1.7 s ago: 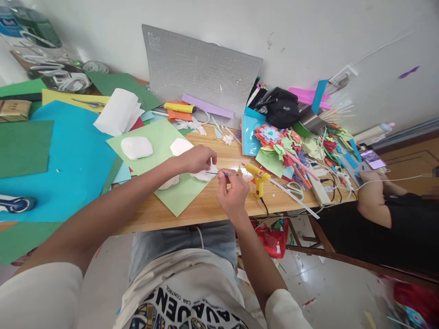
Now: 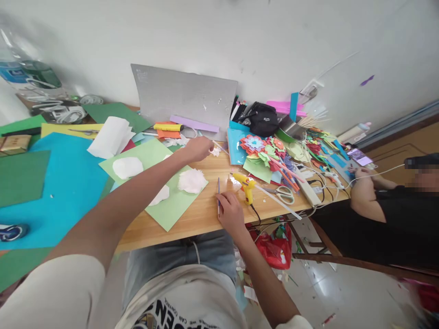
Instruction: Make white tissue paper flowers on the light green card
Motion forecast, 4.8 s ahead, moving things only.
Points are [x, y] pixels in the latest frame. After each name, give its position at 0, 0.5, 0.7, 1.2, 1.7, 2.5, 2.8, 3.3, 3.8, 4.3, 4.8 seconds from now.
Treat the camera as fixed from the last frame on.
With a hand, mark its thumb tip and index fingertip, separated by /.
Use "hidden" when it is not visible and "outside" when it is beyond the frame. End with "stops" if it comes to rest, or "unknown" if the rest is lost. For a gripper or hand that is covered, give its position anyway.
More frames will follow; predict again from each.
thin blue paintbrush: [218, 196] [216, 195] [216, 195] [216, 195] [216, 195] [217, 208] [229, 206] [210, 195] [207, 193] [206, 187] [204, 178]
small white tissue paper piece: hidden hidden hidden [211, 143] [193, 166] hidden hidden hidden hidden hidden hidden
left hand: [207, 154]/[210, 152] [213, 150]/[214, 153] [212, 150]/[213, 150] [211, 147]/[211, 148] [193, 171]/[189, 173] [188, 182]/[188, 184] [188, 185]/[188, 186] [189, 186]/[190, 186] [189, 186]/[188, 187] [186, 184]/[188, 185] [185, 186]/[191, 175]
right hand: [221, 203]/[214, 195] [224, 203]/[215, 195] [224, 203]/[215, 195] [224, 202]/[216, 196] [226, 191]/[216, 187] [217, 216]/[217, 217] [227, 208]/[222, 206] [213, 199]/[209, 196] [209, 196]/[204, 193] [208, 189]/[205, 187] [206, 177]/[204, 180]

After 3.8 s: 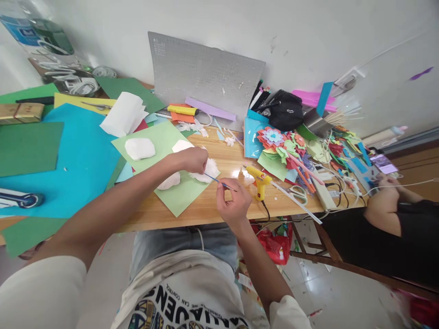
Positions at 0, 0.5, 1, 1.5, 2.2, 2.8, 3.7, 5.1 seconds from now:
thin blue paintbrush: [221, 183] [221, 177] [219, 167] [219, 167] [229, 173] [230, 187] stops
left hand: [201, 174]/[200, 175] [198, 172]/[200, 172] [196, 173]/[204, 163] [196, 173]/[203, 163] [203, 168]/[204, 163] [223, 135]/[225, 135] [229, 136]/[230, 135] [214, 136]/[213, 136]
right hand: [223, 187]/[218, 183] [223, 179]/[219, 177] [221, 166]/[218, 169] [220, 167]/[216, 169] [230, 173]/[227, 173] [233, 195]/[225, 187] stops

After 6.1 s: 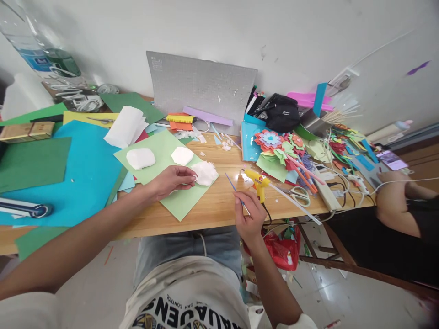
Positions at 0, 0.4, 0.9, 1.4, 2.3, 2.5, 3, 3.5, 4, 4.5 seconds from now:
thin blue paintbrush: [237, 194] [216, 190] [221, 187] [222, 187] [220, 186] [219, 185] [220, 179] [217, 174] [215, 171] [213, 170]
small white tissue paper piece: [195, 178] [199, 166] [205, 170] hidden hidden hidden hidden hidden hidden hidden
left hand: [199, 179]/[196, 179] [199, 173]/[200, 171] [201, 171]/[205, 169] [202, 173]/[203, 174] [200, 173]/[201, 176] [200, 174]/[201, 177] [202, 174]/[201, 160] [198, 181]/[199, 163] stops
right hand: [238, 201]/[232, 195] [220, 193]/[213, 189] [223, 191]/[217, 186] [224, 190]/[217, 187] [220, 191]/[213, 188] [220, 187]/[213, 186] [222, 180]/[215, 182] [217, 172]/[212, 175] [215, 167]/[212, 173] [211, 169]/[208, 174]

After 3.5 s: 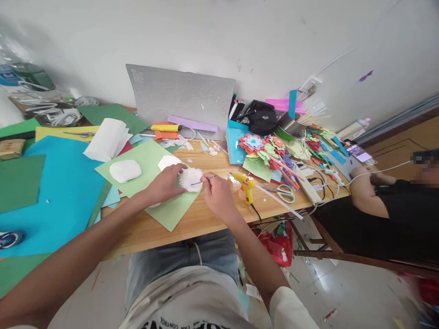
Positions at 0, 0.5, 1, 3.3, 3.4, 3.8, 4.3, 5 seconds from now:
thin blue paintbrush: [203, 182] [194, 182] [192, 181] [218, 195] stops
right hand: [205, 179]/[200, 182] [202, 175]/[200, 181] [198, 176]/[196, 182] [225, 203]/[213, 195] [224, 202]/[213, 193] [253, 216]/[250, 211] [242, 191]/[245, 192] [245, 195]/[244, 190]

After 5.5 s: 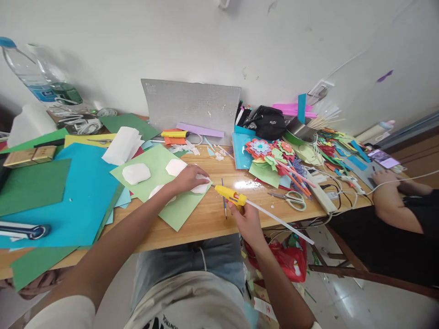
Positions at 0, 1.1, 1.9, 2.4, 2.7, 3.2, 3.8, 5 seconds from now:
yellow hot glue gun: [232, 196] [220, 195] [223, 197] [220, 196] [218, 195] [218, 197] [223, 198] [255, 188]
left hand: [210, 181]/[209, 179] [209, 182]/[209, 179] [209, 182]/[208, 179] [208, 182]/[208, 179] [209, 182]/[208, 179] [209, 182]/[208, 180] [208, 182]/[208, 180] [212, 146]/[212, 147]
right hand: [231, 203]/[228, 199] [220, 202]/[221, 197] [224, 202]/[224, 200] [220, 203]/[221, 198] [218, 203]/[220, 199] [218, 204]/[219, 199] [222, 204]/[224, 200] [248, 195]/[253, 194]

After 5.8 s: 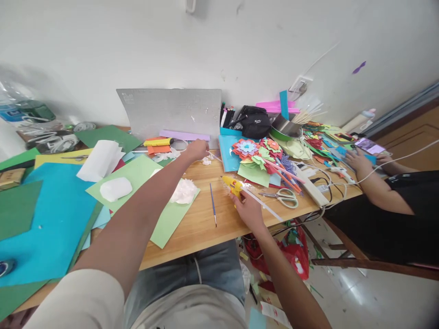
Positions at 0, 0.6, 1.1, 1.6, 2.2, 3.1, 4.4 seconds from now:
small white tissue paper piece: hidden [204, 140] [177, 207] [194, 236] [197, 221] hidden hidden
left hand: [207, 154]/[207, 152] [202, 140]/[202, 139] [179, 204]/[179, 205] [193, 234]/[191, 232] [199, 223]/[198, 220] [191, 190]/[192, 192] [190, 188]/[191, 191]
right hand: [232, 194]/[235, 197] [231, 202]/[237, 194] [250, 228]/[256, 220] [196, 233]/[195, 232] [201, 220]/[200, 223] [219, 215]/[218, 214] [216, 207]/[209, 207]

